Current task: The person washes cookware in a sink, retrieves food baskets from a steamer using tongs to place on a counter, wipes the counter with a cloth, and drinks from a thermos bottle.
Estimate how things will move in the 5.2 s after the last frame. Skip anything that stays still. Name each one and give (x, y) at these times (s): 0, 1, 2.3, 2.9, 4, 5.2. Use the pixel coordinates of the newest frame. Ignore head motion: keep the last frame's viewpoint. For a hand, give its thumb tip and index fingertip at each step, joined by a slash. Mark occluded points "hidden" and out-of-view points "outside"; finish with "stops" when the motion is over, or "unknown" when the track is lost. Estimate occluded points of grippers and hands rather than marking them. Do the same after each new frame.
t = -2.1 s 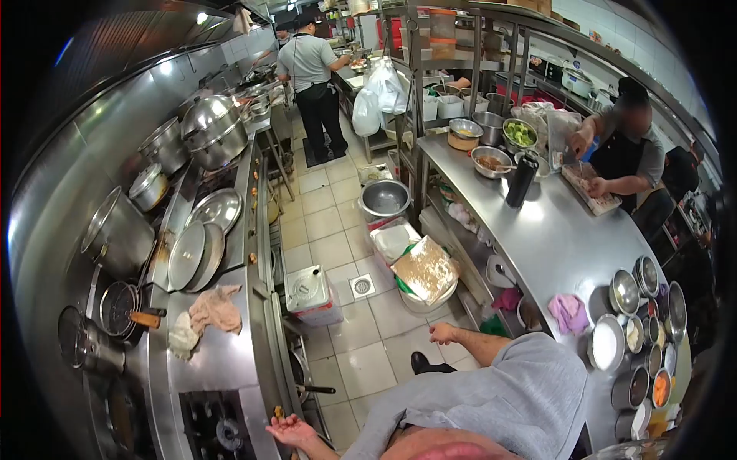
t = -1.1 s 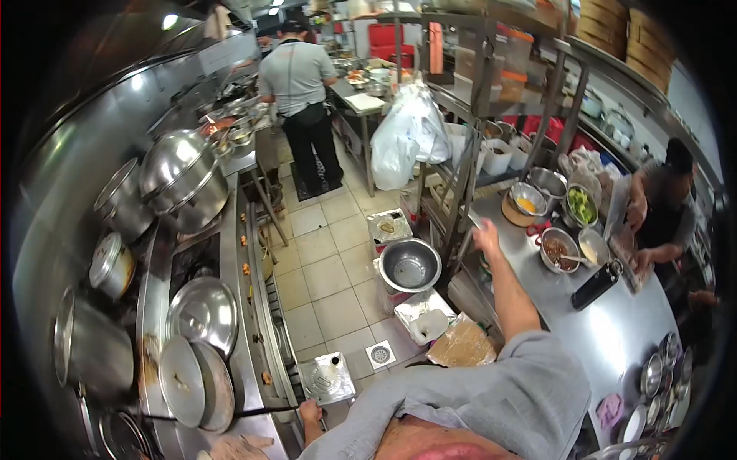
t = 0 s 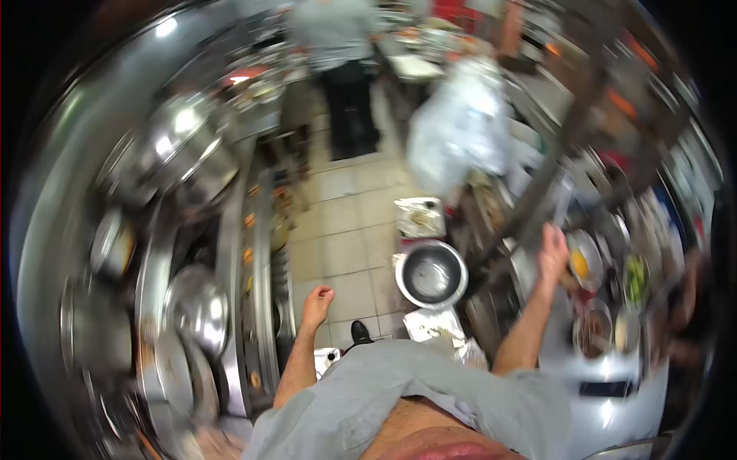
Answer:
long metal tongs: (561, 209) (560, 264) (309, 122) (306, 103) (211, 47) (153, 94)
domed steel steamer lid with black knob: (182, 132) (182, 132) (177, 128) (181, 138) (155, 268) (177, 280)
bamboo basket of pale dumplings: hidden hidden hidden hidden (165, 101) (148, 118)
left hand: (332, 294)/(329, 292) (393, 292)/(391, 285) (156, 112)/(148, 112) (155, 105)/(151, 106) (114, 236)/(104, 235) (149, 257)/(138, 258)
right hand: (550, 226)/(551, 224) (581, 244)/(586, 242) (316, 100)/(310, 111) (307, 91)/(305, 101) (218, 14)/(213, 21) (138, 72)/(143, 75)

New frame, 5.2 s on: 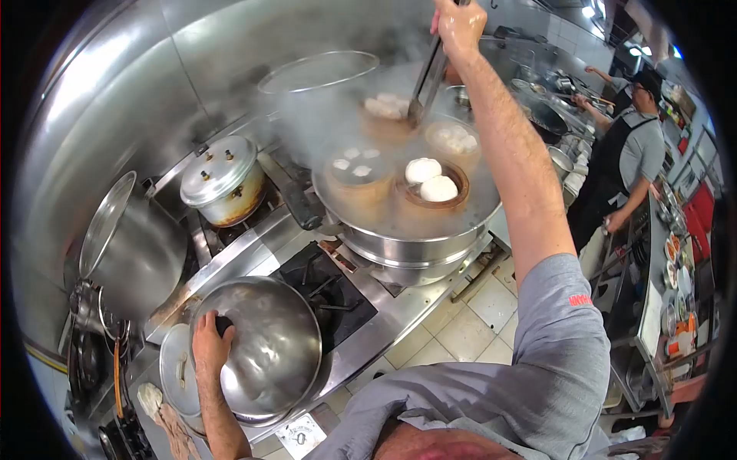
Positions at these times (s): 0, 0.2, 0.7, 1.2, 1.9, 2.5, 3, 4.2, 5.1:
long metal tongs: (433, 67) (466, 54) (507, 75) (421, 72) (419, 69) (424, 62) hidden hidden hidden
bamboo basket of pale dumplings: (388, 115) (413, 104) (453, 131) stops
left hand: (231, 331)/(215, 314) (230, 337)/(213, 314) (227, 340)/(210, 317) (224, 335)/(211, 320) (228, 341)/(230, 360) (244, 315)/(238, 325) unknown
right hand: outside/(439, 9) outside outside/(520, 18) (425, 14)/(422, 31) (395, 47)/(411, 61) outside/(427, 3) unknown

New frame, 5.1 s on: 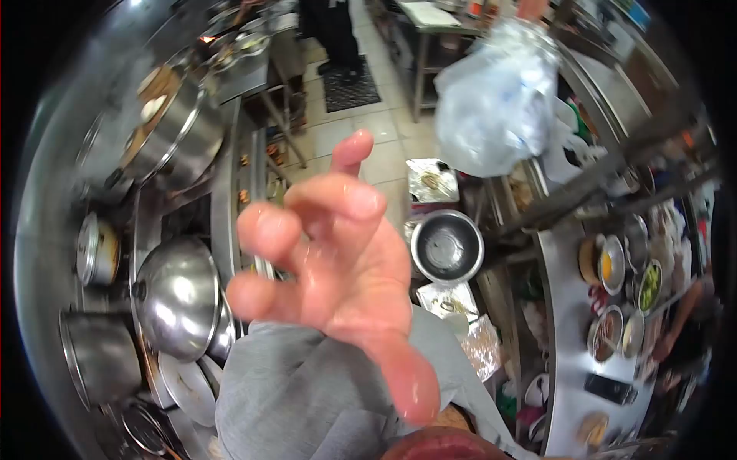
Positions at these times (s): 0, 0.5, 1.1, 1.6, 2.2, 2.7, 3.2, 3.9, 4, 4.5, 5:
long metal tongs: (499, 214) (270, 138) (142, 25) (138, 40) (110, 73) (109, 85) (113, 86) (107, 83) (108, 86) (106, 89) (116, 77)
bamboo basket of pale dumplings: (152, 86) (152, 86) (152, 86) (152, 86) (117, 108) (122, 117) (123, 115) (116, 111) (116, 111) (116, 111) hidden
bamboo basket of four small dumplings on dark liner: (129, 148) (129, 148) (129, 148) (129, 148) (129, 148) (129, 148) (129, 148) (129, 148) (129, 148) (124, 144) (124, 118)
left hand: (399, 399)/(243, 268) (135, 256)/(74, 228) (137, 222)/(120, 220) (149, 217)/(136, 228) (143, 219)/(132, 230) (143, 227)/(131, 237) (142, 223)/(131, 232) (145, 231)/(135, 242) (143, 227)/(133, 238) stops
right hand: (615, 292)/(635, 310) (308, 22)/(246, 0) unknown

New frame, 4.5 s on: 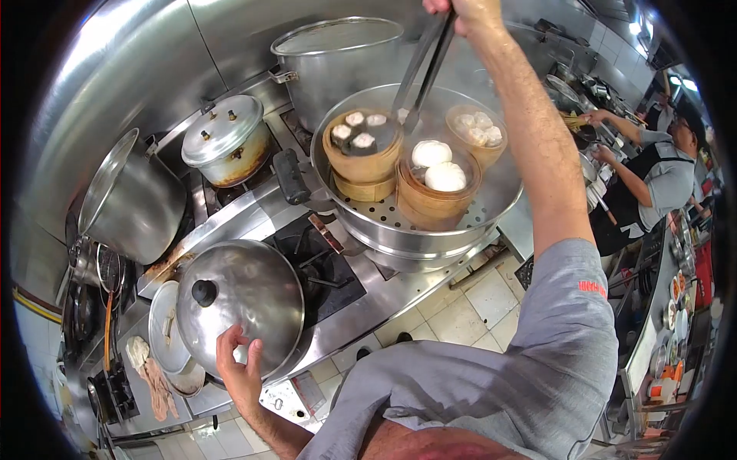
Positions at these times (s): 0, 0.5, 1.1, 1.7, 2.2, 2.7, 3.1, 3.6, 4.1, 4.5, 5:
long metal tongs: (431, 55) (462, 53) (383, 98) (370, 115) (405, 77) (463, 65) (575, 431) outside hidden hidden hidden
bamboo basket with dish of orange food: hidden (361, 167) (361, 167) (353, 166) (359, 158) (351, 133) (387, 331) (374, 449) outside outside hidden
bamboo basket of four small dumplings on dark liner: (362, 138) (403, 105) (397, 109) stops
left hand: (260, 342)/(239, 328) (259, 340)/(240, 326) (259, 325)/(243, 308) (248, 330)/(235, 311) (251, 341)/(236, 320) (270, 323)/(256, 303) (295, 320)/(293, 254) (372, 445)/(392, 393) outside outside outside
right hand: outside outside outside (368, 12)/(380, 46) (393, 37)/(402, 51) unknown

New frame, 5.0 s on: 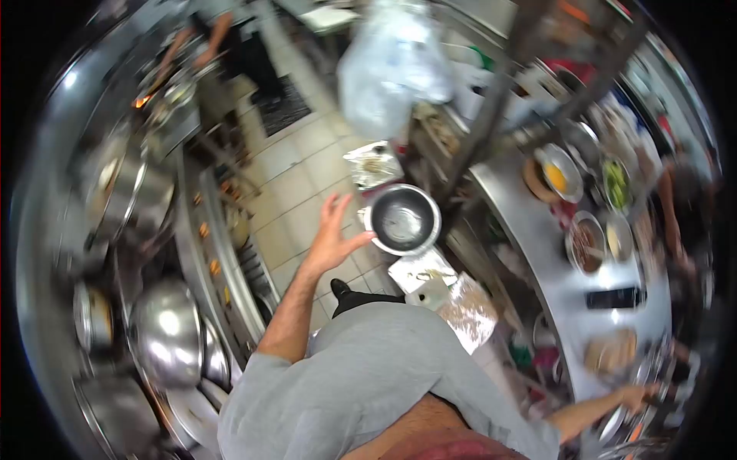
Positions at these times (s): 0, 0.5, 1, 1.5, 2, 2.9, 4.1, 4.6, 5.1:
long metal tongs: (651, 393) (582, 264) (169, 55) (87, 113) (84, 126) (71, 164) (90, 112) (80, 117) (67, 150)
bamboo basket with two white buns: (108, 175) (108, 175) (108, 175) (108, 175) (108, 175) (93, 209) (106, 214) stops
bamboo basket of siu mai dumplings: (105, 154) (105, 154) (105, 154) (105, 154) (105, 154) (105, 154) (105, 154) (89, 155) (81, 188)
left hand: (372, 237)/(349, 195) (171, 253)/(100, 242) (75, 293)/(49, 322) (112, 287)/(102, 295) (124, 296)/(117, 306) (123, 317)/(117, 328) (100, 238)/(90, 238) (92, 209)/(82, 206) (102, 221)/(92, 221)

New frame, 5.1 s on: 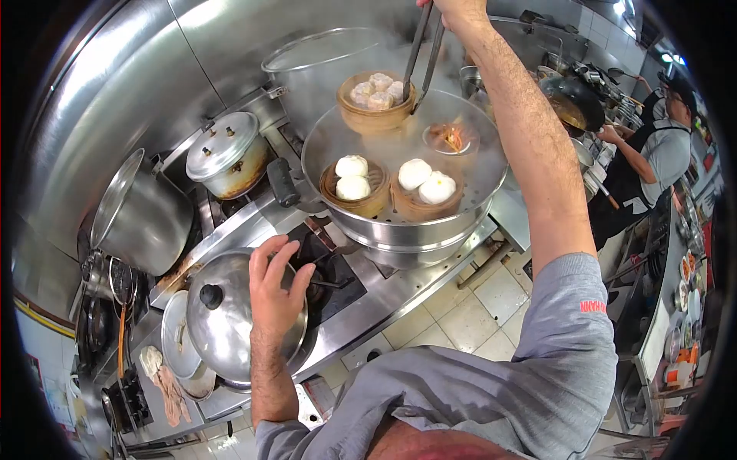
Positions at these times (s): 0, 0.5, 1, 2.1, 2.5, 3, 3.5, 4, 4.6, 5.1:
long metal tongs: (425, 48) (491, 71) (609, 142) (676, 251) (670, 260) (571, 86) (507, 78) (609, 155) (606, 154) (529, 103)
domed steel steamer lid with black knob: (244, 315) (244, 315) (244, 315) (244, 315) (244, 315) (244, 315) (244, 315) (248, 316) (233, 325) (218, 366)
bamboo basket of siu mai dumplings: (377, 101) (389, 152) (455, 190) (521, 254) (521, 259) (478, 106) (451, 123) stops
left hand: (308, 269)/(295, 246) (375, 216)/(387, 166) (429, 239)/(484, 208) (527, 334)/(575, 258) (534, 339)/(578, 266) (325, 326)/(307, 306) (278, 353)/(259, 342) (207, 276)/(196, 277) (189, 300)/(175, 298) (133, 328)/(117, 329)

